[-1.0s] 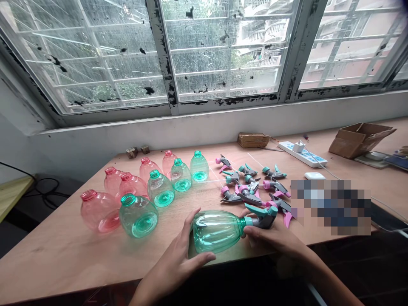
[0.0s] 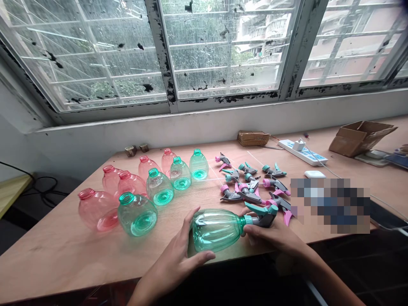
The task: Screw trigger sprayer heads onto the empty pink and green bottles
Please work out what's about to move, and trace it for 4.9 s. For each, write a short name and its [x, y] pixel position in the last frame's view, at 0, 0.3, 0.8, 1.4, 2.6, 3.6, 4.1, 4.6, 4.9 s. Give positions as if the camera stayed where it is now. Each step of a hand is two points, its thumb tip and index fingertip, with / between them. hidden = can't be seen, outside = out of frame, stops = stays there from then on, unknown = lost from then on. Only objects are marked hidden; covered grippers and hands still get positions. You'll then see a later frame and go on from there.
right hand: [243, 226]/[239, 218] [242, 227]/[239, 218] [242, 227]/[239, 219] [243, 226]/[239, 220] [243, 228]/[241, 224] [244, 228]/[243, 226] [243, 228]/[241, 224] [244, 228]/[244, 229] [244, 227]/[243, 225]

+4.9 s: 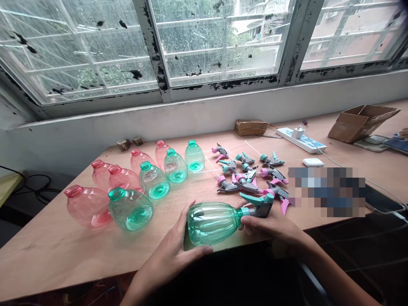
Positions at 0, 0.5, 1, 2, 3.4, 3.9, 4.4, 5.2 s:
left hand: [209, 244]/[193, 200] [209, 244]/[194, 201] [210, 245]/[195, 200] [210, 243]/[195, 200] [202, 232]/[193, 199] [211, 249]/[197, 199] [204, 236]/[197, 200] [211, 253]/[199, 200]

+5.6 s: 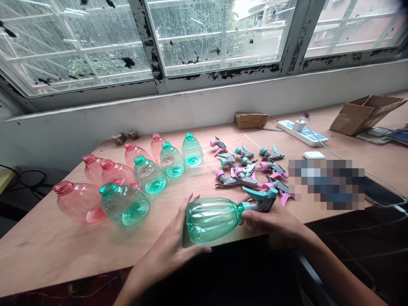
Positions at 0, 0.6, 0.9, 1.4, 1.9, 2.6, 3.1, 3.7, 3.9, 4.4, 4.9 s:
left hand: [209, 245]/[193, 194] [206, 241]/[194, 195] [207, 244]/[194, 195] [207, 244]/[194, 195] [205, 239]/[193, 196] [208, 243]/[193, 194] [202, 234]/[192, 194] [208, 243]/[193, 194] stops
right hand: [240, 215]/[242, 215] [241, 212]/[240, 217] [241, 213]/[242, 223] [241, 212]/[242, 224] [240, 213]/[242, 218] [240, 214]/[243, 223] [240, 214]/[242, 219] [240, 216]/[240, 214] [240, 216]/[241, 214] [240, 216]/[240, 211] [240, 216]/[244, 218]

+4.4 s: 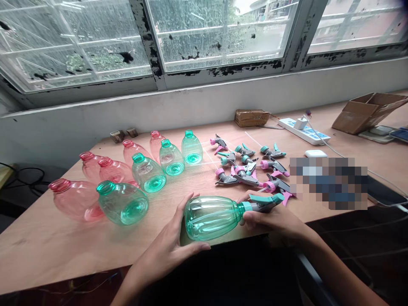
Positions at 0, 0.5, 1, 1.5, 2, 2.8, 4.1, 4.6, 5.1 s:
teal and gray trigger sprayer head: [265, 203] [266, 204] [265, 204] [265, 204] [264, 205] [264, 204] [264, 204] [262, 207] [263, 211]
left hand: [207, 241]/[193, 192] [207, 242]/[193, 193] [207, 241]/[193, 192] [207, 241]/[194, 193] [207, 240]/[193, 192] [196, 231]/[193, 194] [208, 244]/[193, 193] [193, 231]/[191, 192] [199, 231]/[192, 193]
right hand: [240, 215]/[240, 210] [240, 215]/[245, 217] [241, 215]/[243, 214] [241, 219]/[243, 215] [240, 215]/[241, 211] [241, 220]/[245, 220] [240, 222]/[243, 217] [240, 222]/[239, 211] [239, 224]/[235, 212]

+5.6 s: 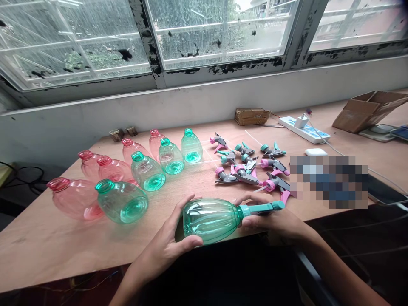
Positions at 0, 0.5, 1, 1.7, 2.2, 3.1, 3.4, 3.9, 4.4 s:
green plastic bottle: [210, 220] [210, 221] [210, 222] [212, 220] [217, 214] [295, 127] [239, 124] [235, 132] [231, 130]
teal and gray trigger sprayer head: [263, 208] [264, 212] [265, 212] [263, 200] [256, 176] [396, 86] [248, 91] [237, 107] [232, 102]
left hand: [199, 233]/[194, 196] [203, 241]/[196, 198] [203, 246]/[196, 200] [206, 239]/[197, 197] [210, 244]/[200, 199] [209, 248]/[202, 202] [209, 247]/[205, 204] [209, 248]/[207, 205] [129, 196]/[94, 180]
right hand: [240, 223]/[235, 209] [238, 223]/[234, 210] [244, 223]/[235, 211] [242, 204]/[235, 202] [253, 202]/[249, 187] [336, 126]/[295, 121] [240, 113]/[247, 112] [236, 127]/[239, 122] [241, 172]/[240, 159]

